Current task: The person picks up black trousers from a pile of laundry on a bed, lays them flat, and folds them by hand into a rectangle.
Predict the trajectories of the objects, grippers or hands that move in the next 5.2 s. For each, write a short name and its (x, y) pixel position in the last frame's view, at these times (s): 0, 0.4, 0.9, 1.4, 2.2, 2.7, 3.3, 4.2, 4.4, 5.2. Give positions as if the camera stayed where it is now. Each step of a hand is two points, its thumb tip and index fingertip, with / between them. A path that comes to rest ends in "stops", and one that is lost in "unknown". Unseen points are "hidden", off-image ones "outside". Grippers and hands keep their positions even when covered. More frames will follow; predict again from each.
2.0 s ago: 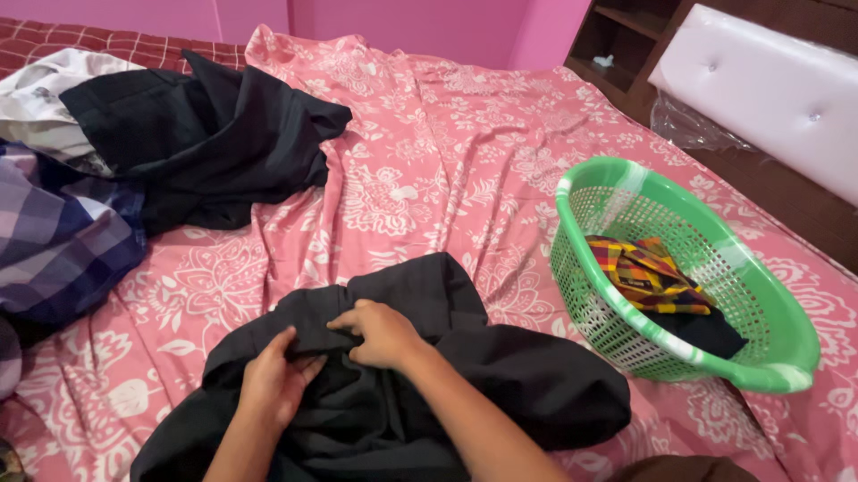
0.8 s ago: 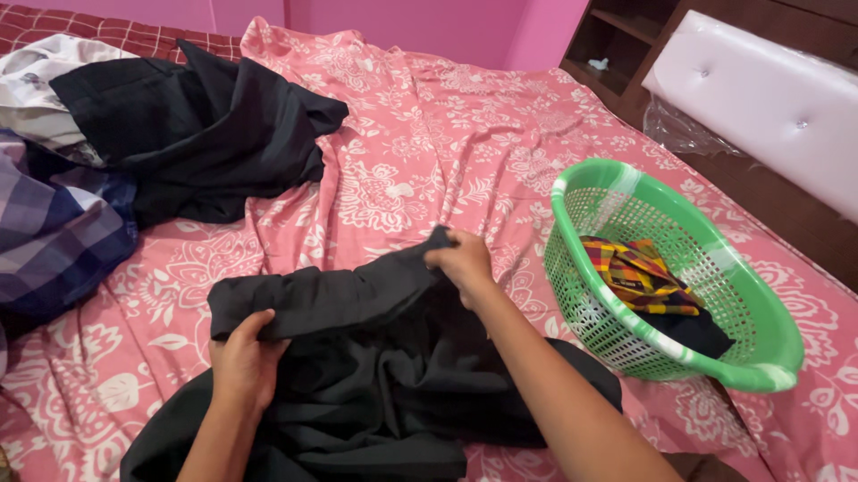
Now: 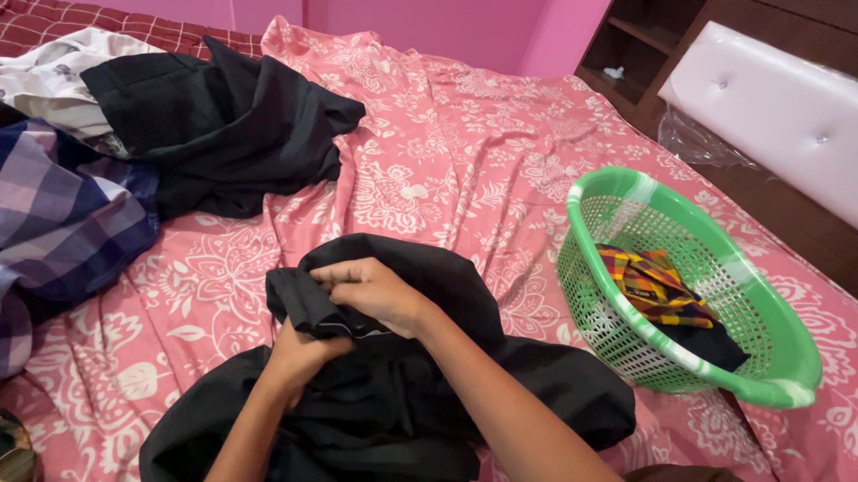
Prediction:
black trousers: (382, 375) (377, 369) (370, 368) (378, 353) (375, 377) (367, 359) (365, 368) (412, 292) (421, 285) (430, 294)
left hand: (352, 341)/(341, 305) (319, 309)/(314, 292) (254, 282)/(268, 290) (236, 284)/(264, 292) (287, 275)/(313, 285) (251, 264)/(281, 257) (292, 282)/(301, 274) (366, 348)/(318, 302) (346, 355)/(332, 302) (423, 393)/(409, 357)
right hand: (331, 298)/(307, 278) (341, 286)/(335, 273) (332, 355)/(335, 271) (365, 341)/(369, 250) (308, 335)/(299, 274) (389, 316)/(421, 291) (330, 288)/(333, 268) (462, 277)/(470, 284) (462, 275)/(462, 284) (510, 305)/(509, 305)

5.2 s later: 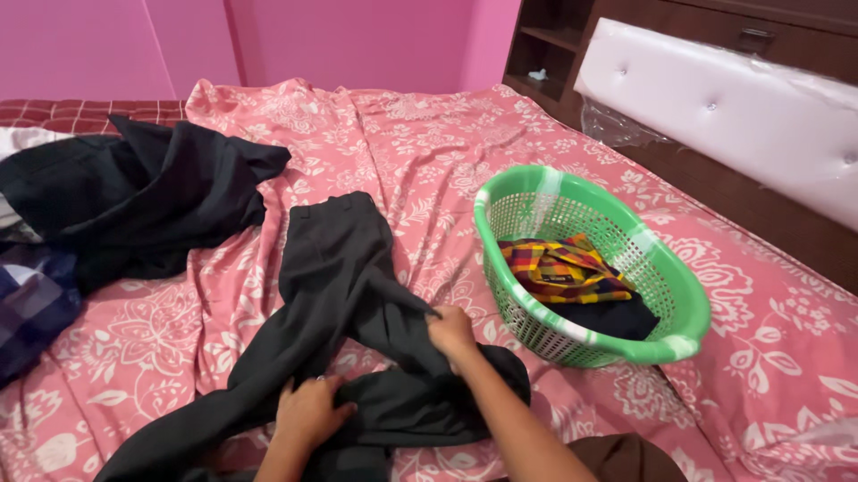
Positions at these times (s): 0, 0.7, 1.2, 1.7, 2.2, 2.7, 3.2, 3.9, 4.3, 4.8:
black trousers: (349, 321) (342, 364) (340, 375) (340, 387) (330, 372) (330, 371) (342, 339) (345, 333) (340, 339) (345, 355)
left hand: (352, 418)/(338, 386) (293, 324)/(301, 321) (306, 338)/(291, 326) (283, 312)/(294, 307) (271, 314)/(280, 332) (187, 307)/(207, 305) (331, 417)/(346, 427) (232, 381)/(226, 387) (229, 336)/(251, 330) (292, 362)/(289, 385)
right hand: (427, 317)/(429, 317) (369, 327)/(384, 303) (353, 319)/(355, 313) (309, 344)/(321, 309) (350, 295)/(342, 286) (414, 333)/(403, 329) (416, 392)/(420, 403) (356, 391)/(356, 387) (298, 376)/(276, 421) (365, 310)/(353, 303)

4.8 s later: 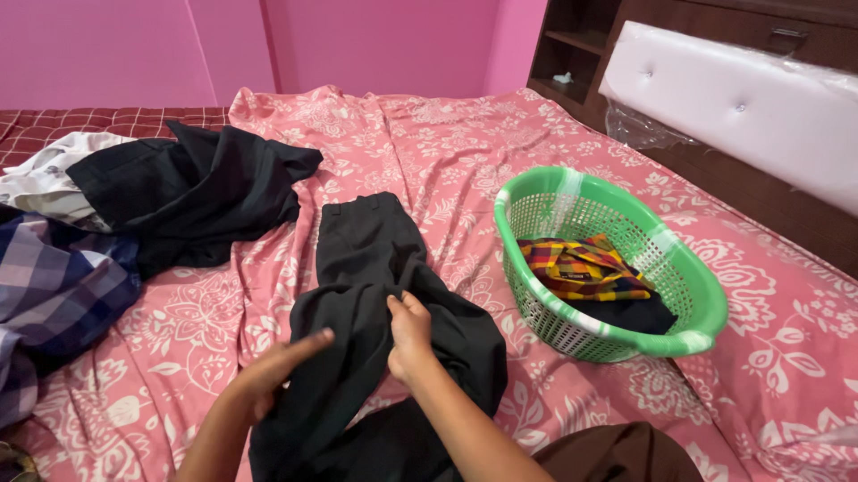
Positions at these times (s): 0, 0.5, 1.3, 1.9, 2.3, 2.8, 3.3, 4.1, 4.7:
black trousers: (371, 335) (361, 323) (361, 317) (362, 323) (373, 323) (374, 324) (381, 323) (388, 346) (410, 344)
left hand: (324, 338)/(320, 360) (283, 276)/(308, 285) (309, 292)/(316, 283) (304, 302)/(316, 290) (258, 297)/(270, 284) (268, 311)/(283, 302) (266, 302)/(285, 293) (329, 416)/(366, 386) (322, 351)/(309, 353)
right hand: (391, 294)/(380, 287) (341, 310)/(334, 309) (364, 264)/(347, 274) (358, 306)/(365, 316) (414, 275)/(399, 279) (382, 309)/(420, 273) (356, 382)/(352, 305) (407, 338)/(398, 319) (485, 396)/(485, 400)

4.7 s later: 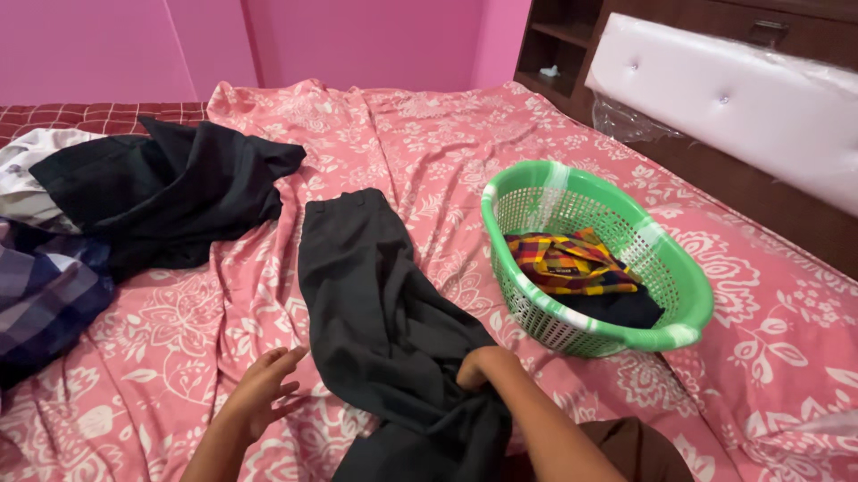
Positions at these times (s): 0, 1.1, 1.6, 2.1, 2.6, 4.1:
black trousers: (395, 341) (397, 295) (396, 293) (381, 316) (345, 363) (359, 358)
left hand: (302, 351)/(290, 352) (348, 318)/(340, 318) (363, 266)/(362, 287) (339, 309)/(347, 318) (284, 380)/(289, 393) (268, 336)/(247, 332)
right hand: (472, 393)/(473, 397) (420, 316)/(403, 283) (410, 330)/(389, 298) (396, 362)/(373, 331) (360, 306)/(366, 316) (408, 280)/(421, 259)

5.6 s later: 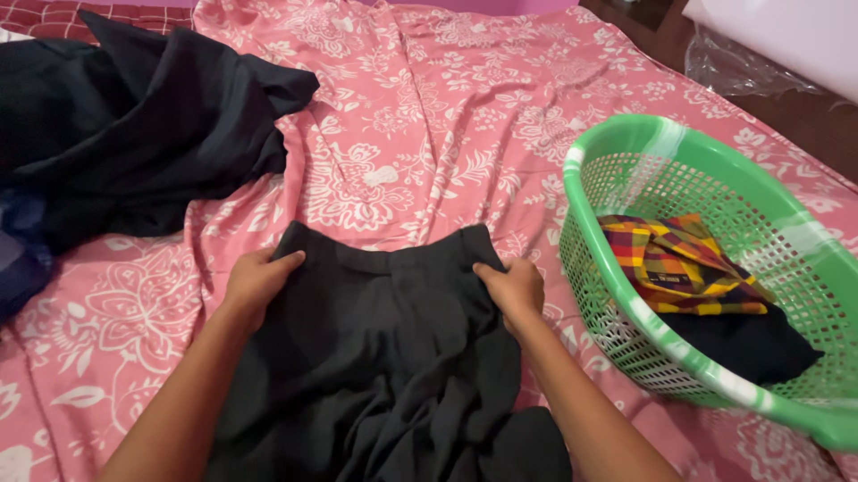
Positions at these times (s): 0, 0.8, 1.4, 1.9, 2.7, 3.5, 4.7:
black trousers: (382, 361) (324, 401) (269, 374) (299, 351) (332, 360) (337, 376) (352, 372)
left hand: (303, 256)/(305, 266) (211, 237)/(264, 215) (83, 207)/(104, 157) (199, 300)/(220, 293) (147, 319)/(165, 294) (200, 340)/(224, 325) (244, 353)/(250, 352)
right hand: (475, 268)/(495, 278) (264, 305)/(287, 230) (296, 311)/(288, 241) (290, 250)/(330, 217) (372, 259)/(375, 260) (408, 248)/(411, 243) (424, 255)/(429, 253)

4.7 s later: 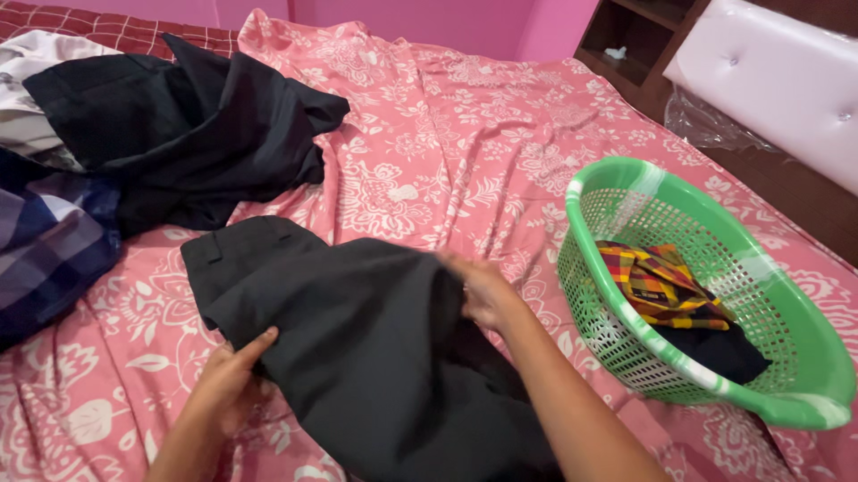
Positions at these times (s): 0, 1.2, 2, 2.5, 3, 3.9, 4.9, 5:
black trousers: (375, 359) (385, 362) (392, 398) (385, 388) (388, 379) (380, 322) (369, 337) (366, 342)
left hand: (279, 337)/(280, 338) (269, 386)/(270, 363) (289, 382)/(286, 422) (252, 386)/(260, 392) (313, 390)/(306, 418) (254, 245)/(252, 234) (228, 303)/(241, 292) (229, 305)/(241, 293)
right hand: (446, 259)/(448, 258) (459, 324)/(463, 323) (454, 353)/(468, 338) (464, 342)/(472, 340) (476, 324)/(483, 330) (444, 211)/(434, 215) (447, 256)/(434, 253) (437, 290)/(432, 284)

